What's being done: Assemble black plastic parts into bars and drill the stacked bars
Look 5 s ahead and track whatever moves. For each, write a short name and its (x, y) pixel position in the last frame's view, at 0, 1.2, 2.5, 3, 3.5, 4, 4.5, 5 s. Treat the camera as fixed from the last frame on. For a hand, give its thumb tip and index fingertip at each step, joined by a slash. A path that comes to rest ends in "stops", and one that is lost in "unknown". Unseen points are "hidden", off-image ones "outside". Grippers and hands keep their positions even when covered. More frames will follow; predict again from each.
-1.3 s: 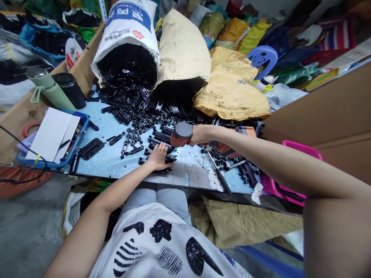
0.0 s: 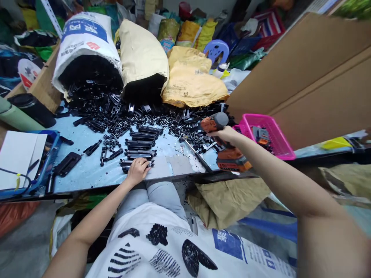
black plastic ball-end link: (113, 155) (113, 155) (113, 155) (133, 155) (143, 150) (143, 150) (138, 152) (144, 164)
left hand: (150, 167)/(151, 163) (134, 158)/(140, 162) (78, 192)/(71, 185) (92, 133)/(87, 133) (77, 105)/(69, 104) (90, 116)/(82, 117) (97, 128)/(94, 125) (141, 166)/(146, 159)
right hand: (209, 133)/(211, 135) (138, 142)/(139, 134) (99, 181)/(99, 174) (135, 157)/(132, 149) unknown

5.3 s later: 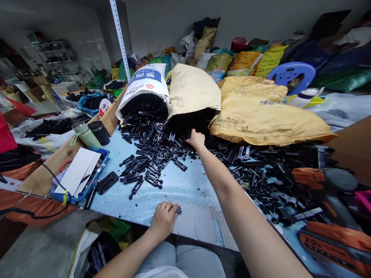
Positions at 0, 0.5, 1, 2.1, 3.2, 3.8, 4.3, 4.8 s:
black plastic ball-end link: (177, 210) (174, 205) (174, 210) hidden (165, 214) (165, 213) (161, 211) (171, 220)
black plastic bar housing: hidden (193, 192) (189, 206) (189, 221) (186, 217) (186, 218) (185, 217) (187, 213)
black plastic channel strip: hidden hidden hidden hidden (251, 196) (208, 243) (207, 234) (213, 231)
left hand: (175, 214)/(180, 206) (173, 212)/(176, 201) (174, 215)/(175, 205) (176, 215)/(179, 201) (194, 223)/(194, 208) (203, 238)/(198, 210) (196, 234)/(191, 216) (183, 163)/(184, 159)
right hand: (188, 140)/(194, 130) (192, 199)/(187, 185) (187, 211)/(184, 199) (205, 189)/(202, 177) (241, 184)/(241, 186) (209, 243)/(212, 236) (207, 232)/(210, 227) (213, 234)/(215, 226)

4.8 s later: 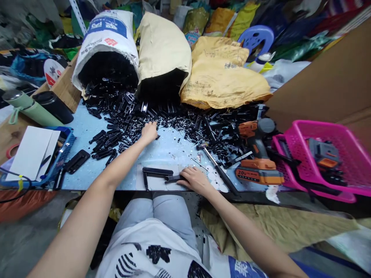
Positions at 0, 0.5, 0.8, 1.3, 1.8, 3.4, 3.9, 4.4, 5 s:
black plastic bar housing: (158, 171) (158, 171) (158, 171) (157, 172) (158, 172) (150, 143) stops
black plastic ball-end link: hidden hidden hidden hidden hidden hidden (111, 136) (145, 163) hidden
black plastic bar housing: hidden hidden hidden hidden hidden hidden (160, 155) (159, 165) (158, 164)
left hand: (154, 131)/(155, 127) (149, 131)/(150, 128) (141, 164)/(138, 160) (146, 167)/(142, 159) (147, 181)/(148, 171) (123, 130)/(122, 125) (114, 139)/(110, 135) (148, 163)/(150, 154) (150, 165)/(152, 154)
right hand: (178, 182)/(181, 176) (185, 134)/(184, 133) (186, 145)/(184, 143) (173, 171)/(170, 171) (174, 178)/(169, 173) unknown

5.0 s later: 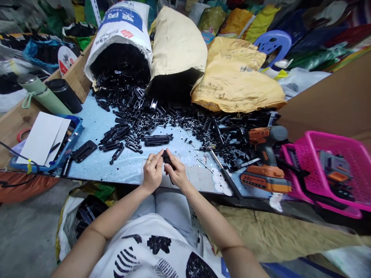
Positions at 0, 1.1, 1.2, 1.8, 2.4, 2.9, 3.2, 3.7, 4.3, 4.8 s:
black plastic ball-end link: hidden (143, 166) (143, 166) (143, 168) (157, 173) (157, 173) (156, 173) (158, 177) hidden hidden
black plastic bar housing: (168, 161) (164, 168) (163, 168) (163, 169) (164, 166) (164, 166) (164, 166) (166, 166) (182, 207) (166, 160)
black plastic channel strip: hidden (173, 177) (173, 178) (174, 172) (184, 174) (184, 174) (184, 174) (178, 174) hidden hidden
left hand: (160, 161)/(163, 151) (172, 184)/(169, 166) (172, 184)/(169, 166) (169, 177)/(167, 166) (166, 124)/(169, 124) (149, 156)/(146, 154) (149, 163)/(152, 161) (158, 170)/(162, 163) (171, 186)/(168, 188) (174, 169)/(173, 157)
right hand: (165, 165)/(165, 150) (176, 179)/(180, 176) (176, 180)/(181, 177) (178, 175)/(182, 172) (188, 161)/(187, 158) (182, 155)/(183, 153) (178, 166)/(178, 164) (178, 170)/(174, 165) (204, 197)/(197, 194) (173, 130)/(171, 126)

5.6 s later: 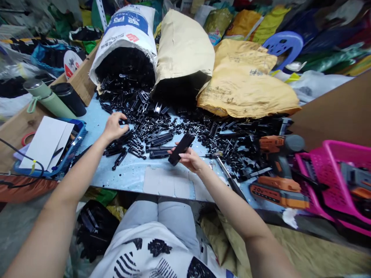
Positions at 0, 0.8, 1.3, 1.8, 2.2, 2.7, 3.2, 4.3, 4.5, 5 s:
black plastic ball-end link: (123, 122) (160, 167) hidden hidden hidden hidden hidden (147, 178) stops
black plastic bar housing: (181, 149) (174, 173) (174, 175) (172, 176) (169, 178) (171, 176) (172, 177) (169, 180) stops
black plastic channel strip: hidden hidden hidden hidden hidden hidden hidden (181, 193) (179, 191) (179, 186)
yellow woven sack: (245, 83) (245, 83) (245, 83) (245, 83) (245, 83) (253, 76) (249, 82) (259, 88) stops
left hand: (130, 126)/(128, 121) (162, 169)/(165, 158) (165, 169)/(169, 160) (166, 175)/(175, 172) (162, 178)/(168, 174) (166, 179)/(171, 172) (165, 178)/(172, 172) (171, 183)/(174, 178) (172, 185)/(175, 179) (174, 190)/(172, 178)
right hand: (178, 156)/(174, 145) (172, 165)/(167, 154) (171, 174)/(168, 159) (223, 126)/(225, 124) (230, 137)/(228, 135) (244, 98)/(255, 97) (223, 116)/(237, 115) (185, 198)/(189, 192) (183, 196)/(187, 191) (184, 188)/(184, 185)

